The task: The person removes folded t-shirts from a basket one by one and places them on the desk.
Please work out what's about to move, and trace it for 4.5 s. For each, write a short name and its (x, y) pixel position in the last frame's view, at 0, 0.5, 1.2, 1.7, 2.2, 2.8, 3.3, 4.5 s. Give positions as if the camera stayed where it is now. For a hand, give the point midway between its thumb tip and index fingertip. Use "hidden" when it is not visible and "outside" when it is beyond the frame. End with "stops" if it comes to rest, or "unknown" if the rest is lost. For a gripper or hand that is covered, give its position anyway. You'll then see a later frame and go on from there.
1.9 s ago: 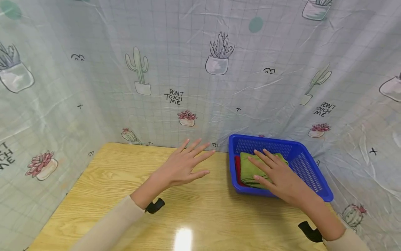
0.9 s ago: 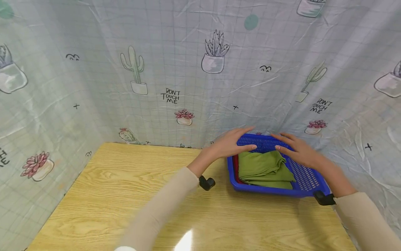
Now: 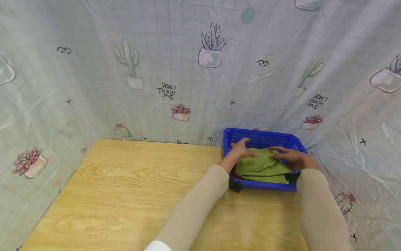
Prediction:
folded green t-shirt: (263, 166) (262, 164) (264, 163) (265, 160) (267, 158) (265, 151) (261, 149) (251, 149)
left hand: (252, 147) (252, 154) (250, 155) (251, 151) (252, 147) (248, 140) (244, 137) (231, 131)
right hand: (270, 152) (271, 155) (270, 154) (275, 154) (277, 150) (272, 139) (268, 135) (262, 133)

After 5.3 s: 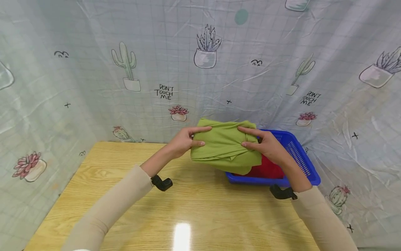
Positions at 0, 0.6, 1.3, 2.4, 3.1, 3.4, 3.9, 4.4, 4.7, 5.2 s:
folded green t-shirt: (226, 145) (204, 152) (181, 156) (153, 154) (145, 153) (146, 156) (147, 156) stops
left hand: (207, 136) (188, 143) (165, 149) (137, 149) (132, 147) (134, 151) (134, 152) (153, 145) (168, 145) (192, 143)
right hand: (240, 136) (218, 143) (193, 148) (166, 144) (159, 142) (162, 147) (162, 148) (179, 144) (194, 144) (223, 138)

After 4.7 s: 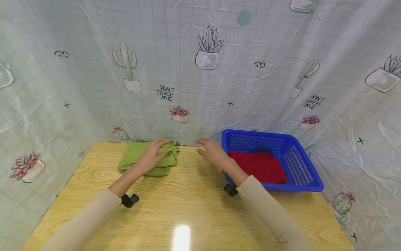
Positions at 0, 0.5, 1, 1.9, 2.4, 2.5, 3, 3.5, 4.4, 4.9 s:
folded red t-shirt: (258, 167) (258, 167) (258, 167) (258, 167) (265, 167) (265, 167) (266, 166) (266, 165) (262, 148) (247, 144)
left hand: (168, 147) (192, 145) (226, 144) (254, 145) (249, 151) (249, 153) (249, 157) (251, 160) (246, 141) (229, 138)
right hand: (194, 146) (224, 141) (255, 141) (267, 157) (278, 158) (277, 159) (275, 158) (268, 159) (268, 138) (257, 134)

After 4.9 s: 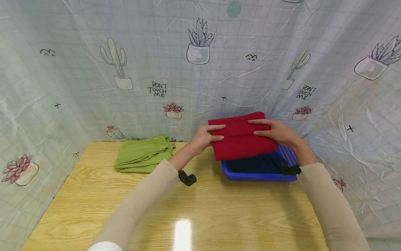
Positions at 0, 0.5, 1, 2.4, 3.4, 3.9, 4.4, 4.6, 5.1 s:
folded red t-shirt: (241, 137) (226, 139) (211, 143) (159, 158) (137, 166) (116, 174) (95, 185) (94, 189) (95, 189)
left hand: (224, 132) (208, 134) (192, 138) (141, 151) (118, 161) (99, 168) (79, 181) (77, 183) (80, 183)
right hand: (251, 127) (236, 129) (222, 134) (170, 150) (148, 159) (126, 167) (108, 180) (110, 183) (113, 183)

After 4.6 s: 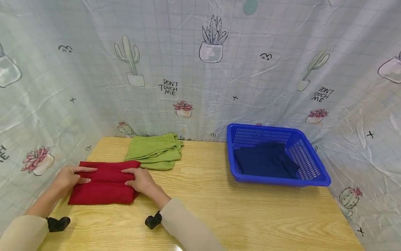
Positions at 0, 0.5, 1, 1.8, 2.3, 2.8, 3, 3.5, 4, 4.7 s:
left hand: (89, 176) (92, 176) (108, 162) (169, 151) (198, 147) (232, 144) (245, 140) (255, 132) (252, 151) (255, 146)
right hand: (120, 177) (123, 178) (148, 172) (208, 147) (236, 141) (259, 129) (267, 125) (278, 123) (278, 138) (279, 146)

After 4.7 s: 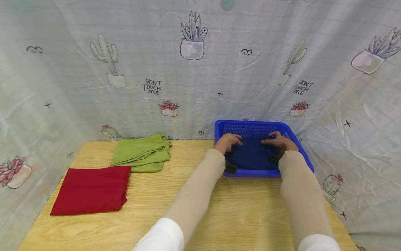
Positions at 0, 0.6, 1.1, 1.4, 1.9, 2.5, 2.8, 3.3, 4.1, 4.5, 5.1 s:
folded navy t-shirt: (252, 153) (251, 151) (251, 150) (252, 149) (257, 143) (254, 143) (249, 142) (232, 144) (197, 149) (184, 159) hidden
left hand: (243, 142) (242, 143) (242, 144) (241, 143) (242, 134) (230, 131) (224, 130) (205, 134) (176, 143) (164, 152) unknown
right hand: (265, 141) (259, 142) (257, 149) (259, 148) (266, 134) (261, 129) (256, 128) (239, 130) (211, 138) (199, 148) unknown

